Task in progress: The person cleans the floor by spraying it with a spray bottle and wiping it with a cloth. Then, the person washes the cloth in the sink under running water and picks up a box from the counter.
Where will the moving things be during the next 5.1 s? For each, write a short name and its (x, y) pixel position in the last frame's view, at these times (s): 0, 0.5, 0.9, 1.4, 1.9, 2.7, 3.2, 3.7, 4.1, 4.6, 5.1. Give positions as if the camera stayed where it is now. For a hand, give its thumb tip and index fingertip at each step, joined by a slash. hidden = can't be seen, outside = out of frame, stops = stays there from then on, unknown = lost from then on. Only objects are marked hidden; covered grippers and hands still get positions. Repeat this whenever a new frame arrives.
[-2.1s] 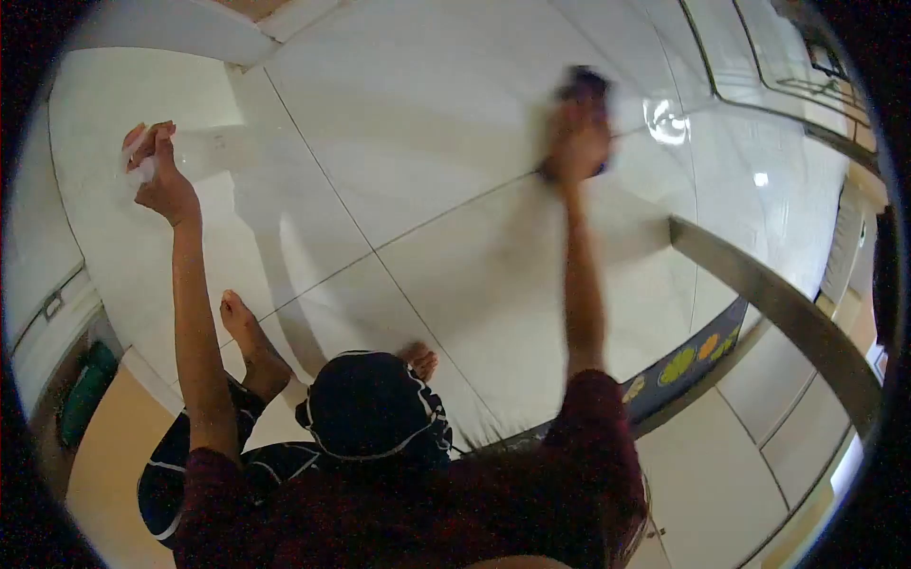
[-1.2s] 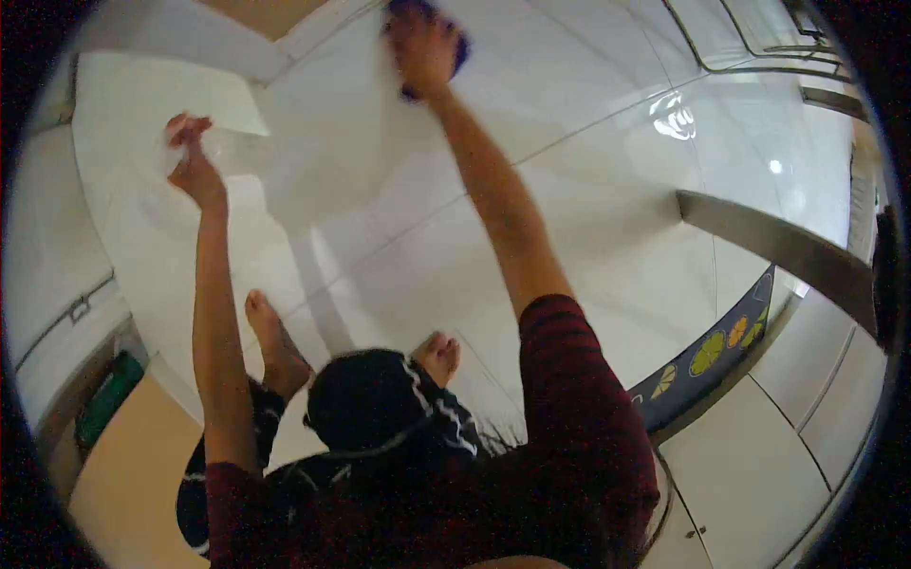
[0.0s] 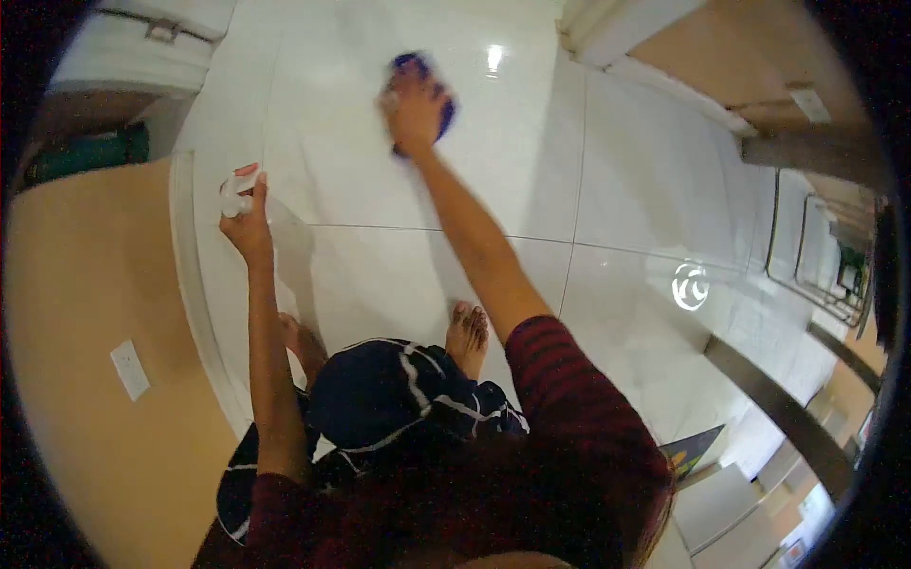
clear plastic spray bottle: (245, 196) (220, 247) (187, 274) (189, 280) (181, 302) (184, 301) (247, 322) (243, 398) (285, 487) (311, 514) (298, 484)
dark blue cloth: (420, 100) (586, 164) (343, 197) (445, 43) (318, 210) (227, 182) (575, 238) (252, 230) (325, 415) (263, 398) (283, 404)
left hand: (260, 179)/(251, 172) (204, 227)/(196, 226) (164, 257)/(162, 260) (173, 278)/(165, 285) (157, 300)/(156, 301) (164, 291)/(161, 295) (258, 317)/(242, 311) (247, 390)/(241, 388) (277, 475)/(272, 477) (301, 506)/(296, 509) (296, 480)/(291, 478)
right hand: (384, 99)/(403, 73) (557, 132)/(592, 130) (334, 212)/(324, 190) (414, 37)/(440, 23) (317, 229)/(303, 220) (218, 200)/(208, 190) (555, 232)/(561, 211) (243, 253)/(231, 227) (345, 435)/(327, 432) (271, 414)/(250, 398) (299, 412)/(276, 408)

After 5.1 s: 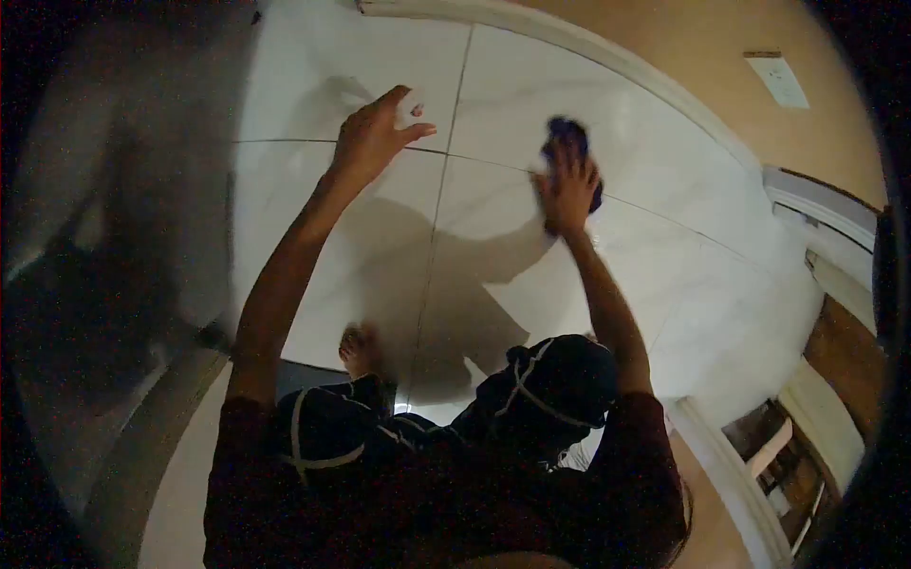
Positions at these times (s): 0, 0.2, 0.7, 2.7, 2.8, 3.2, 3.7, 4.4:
clear plastic spray bottle: (399, 117) (431, 127) (522, 131) (229, 202) (232, 202) (257, 196) (181, 380) (204, 504)
dark blue cloth: (571, 165) (602, 136) (579, 193) (624, 242) (589, 197) (340, 139) (681, 250) (678, 344)
left hand: (434, 132)/(409, 99) (453, 140)/(435, 98) (571, 148)/(567, 111) (226, 169)/(218, 160) (224, 171)/(218, 162) (222, 199)/(212, 185) (155, 384)/(132, 370) (191, 497)/(176, 480)
right hand: (536, 171)/(559, 140) (578, 127)/(596, 107) (557, 192)/(576, 170) (610, 214)/(625, 201) (567, 178)/(582, 163) (322, 148)/(314, 133) (672, 233)/(682, 229) (675, 320)/(684, 329)

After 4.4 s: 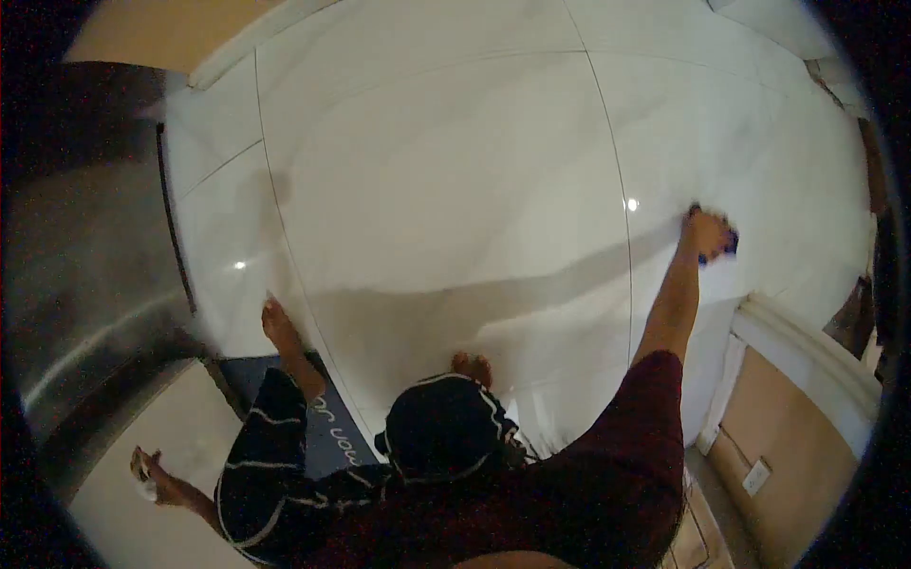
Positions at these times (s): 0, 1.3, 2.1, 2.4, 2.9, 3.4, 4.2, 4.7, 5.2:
clear plastic spray bottle: (151, 472) (183, 376) (167, 378) (168, 385) (183, 389) (361, 367) (253, 348) (199, 399) (177, 472)
dark blue cloth: (715, 233) (534, 421) (534, 371) (532, 369) (491, 384) (506, 373) (432, 382) (475, 288) (460, 428)
left hand: (139, 461)/(130, 446) (164, 354)/(156, 340) (142, 361)/(142, 355) (145, 367)/(141, 358) (167, 370)/(166, 361) (386, 393)/(385, 361) (271, 343)/(267, 325) (193, 375)/(190, 365) (146, 453)/(137, 445)
right hand: (694, 204)/(713, 211) (520, 415)/(550, 411) (502, 365)/(515, 352) (511, 367)/(526, 353) (494, 379)/(504, 366) (511, 365)/(514, 354) (438, 377)/(437, 360) (474, 284)/(491, 268) (440, 411)/(477, 408)

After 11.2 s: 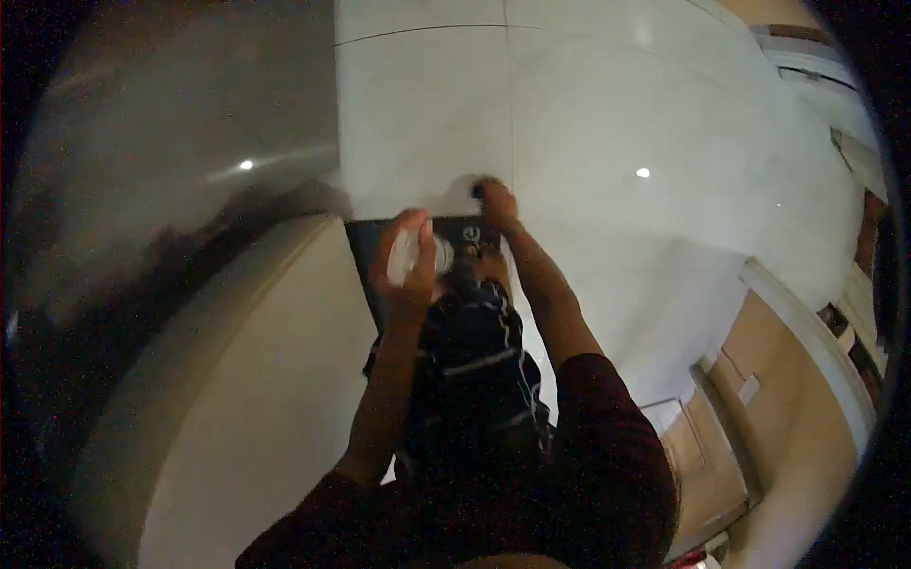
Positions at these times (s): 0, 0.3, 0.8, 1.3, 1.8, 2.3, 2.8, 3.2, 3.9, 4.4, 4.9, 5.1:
clear plastic spray bottle: (416, 256) outside hidden outside outside stops
dark blue cloth: (483, 191) (667, 334) hidden (136, 568) hidden outside hidden hidden outside outside hidden hidden
left hand: (435, 229)/(425, 220) outside unknown
right hand: (486, 197)/(480, 187) (677, 297)/(639, 287) unknown

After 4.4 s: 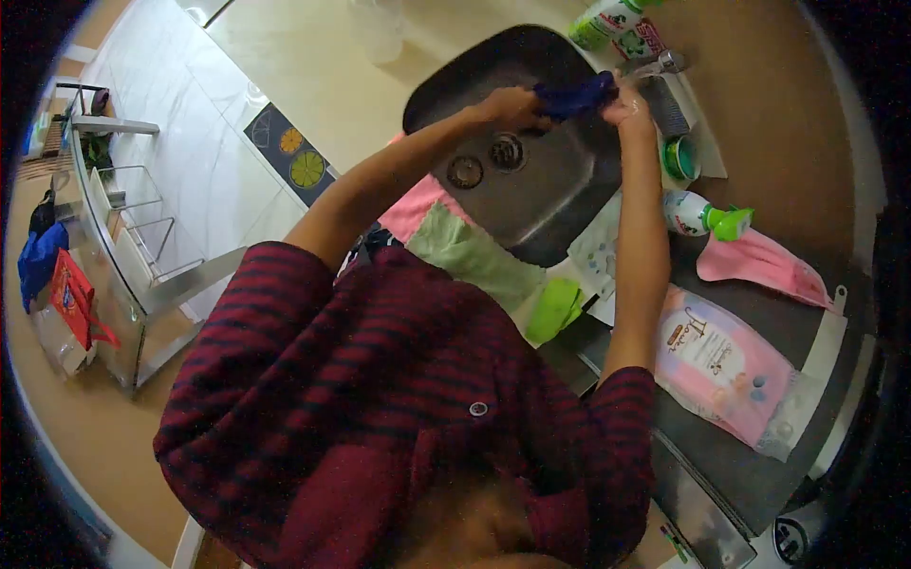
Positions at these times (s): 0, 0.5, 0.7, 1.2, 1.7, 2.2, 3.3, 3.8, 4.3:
dark blue cloth: (575, 97) (588, 118) (595, 135) (661, 127) (580, 177) (595, 107) (570, 120) (576, 169) (563, 122)
left hand: (544, 130)/(535, 117) (616, 88)/(613, 75) (656, 97)/(651, 95) (545, 119)/(536, 113) (624, 113)/(607, 104) (548, 119)/(539, 112) (514, 131)/(510, 128) (602, 108)/(592, 104) (583, 113)/(576, 111)
right hand: (612, 61)/(605, 67) (626, 82)/(628, 87) (643, 99)/(642, 104) (748, 105)/(737, 109) (618, 143)/(615, 147) (646, 80)/(645, 81) (639, 109)/(632, 116) (594, 145)/(604, 135) (588, 87)/(584, 90)

